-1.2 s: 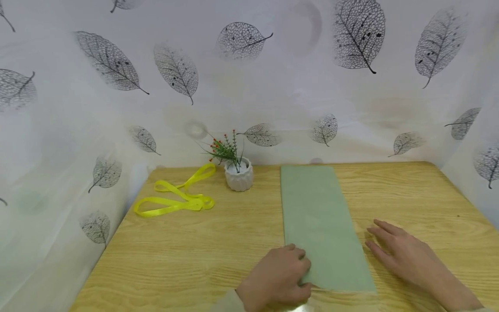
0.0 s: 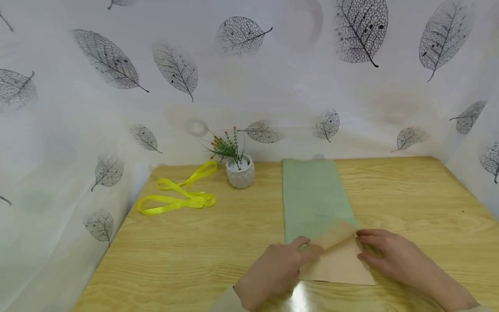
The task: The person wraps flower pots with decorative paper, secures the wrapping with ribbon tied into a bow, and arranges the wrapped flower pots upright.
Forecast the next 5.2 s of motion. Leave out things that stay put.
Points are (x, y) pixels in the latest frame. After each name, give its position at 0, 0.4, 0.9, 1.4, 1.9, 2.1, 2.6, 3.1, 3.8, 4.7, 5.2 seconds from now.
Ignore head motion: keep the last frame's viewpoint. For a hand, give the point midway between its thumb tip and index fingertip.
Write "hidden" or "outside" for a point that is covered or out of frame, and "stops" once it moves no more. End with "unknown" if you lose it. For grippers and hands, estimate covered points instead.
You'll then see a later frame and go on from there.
left hand: (309, 260) (309, 253) (301, 229) (293, 221) (286, 218) (282, 219) (279, 214) (274, 218) (272, 223) (263, 236) (258, 252)
right hand: (357, 249) (357, 255) (359, 260) (359, 256) (363, 259) (366, 260) (375, 263) (381, 265) (395, 266) (404, 265) (404, 265)

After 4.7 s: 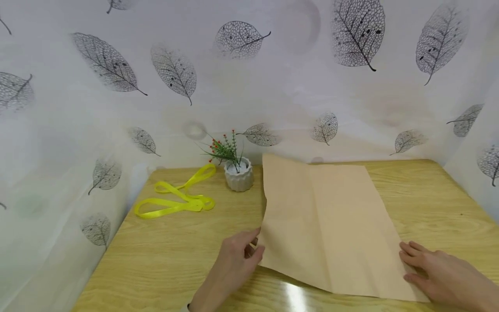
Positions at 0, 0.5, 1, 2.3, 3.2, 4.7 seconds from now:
left hand: (262, 240) (257, 256) (252, 265) (252, 262) (251, 247) (225, 170)
right hand: (404, 268) (403, 268) (403, 269) (404, 268) (400, 262) (382, 246)

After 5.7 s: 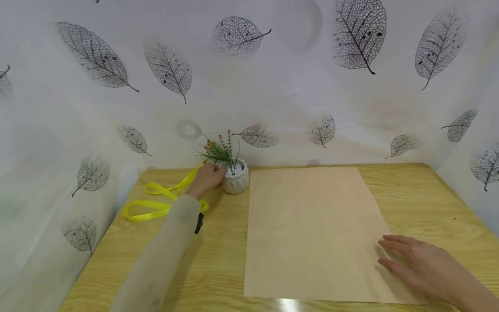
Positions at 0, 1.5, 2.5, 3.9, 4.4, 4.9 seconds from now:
white flower pot with plant: (235, 178) (236, 179) (238, 182) (270, 194) (280, 198) (291, 202)
left hand: (222, 174) (221, 174) (224, 179) (254, 189) (264, 192) (274, 195)

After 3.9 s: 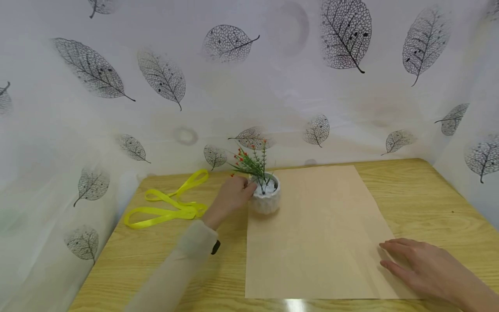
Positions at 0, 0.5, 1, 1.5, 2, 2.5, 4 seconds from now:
white flower pot with plant: (266, 195) (276, 199) (287, 202) (299, 205) (310, 205) (316, 204) (322, 204)
left hand: (251, 191) (261, 194) (270, 196) (283, 199) (294, 199) (300, 198) (298, 211)
right hand: (383, 257) (383, 258) (383, 259) (384, 260) (384, 260) (383, 259) (382, 243)

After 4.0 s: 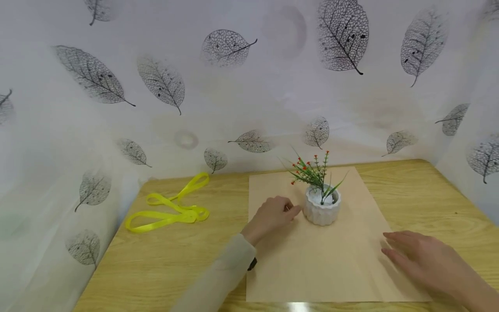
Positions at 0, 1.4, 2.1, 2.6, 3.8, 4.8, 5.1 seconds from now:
left hand: (298, 213) (272, 232) (273, 233) (274, 234) (303, 206) (317, 211) (319, 214)
right hand: (384, 245) (326, 197) (322, 198) (322, 198) (330, 194) (332, 200) (334, 203)

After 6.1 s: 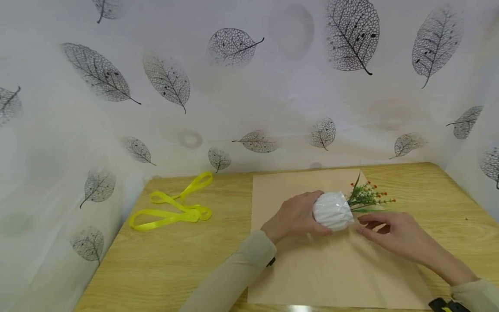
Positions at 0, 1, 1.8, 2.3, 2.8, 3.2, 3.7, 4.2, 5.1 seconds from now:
left hand: (328, 216) (330, 214) (326, 215) (328, 214) (331, 212) (332, 213) (294, 205) (263, 225) (257, 211)
right hand: (357, 225) (347, 211) (347, 214) (351, 215) (353, 213) (348, 213) stops

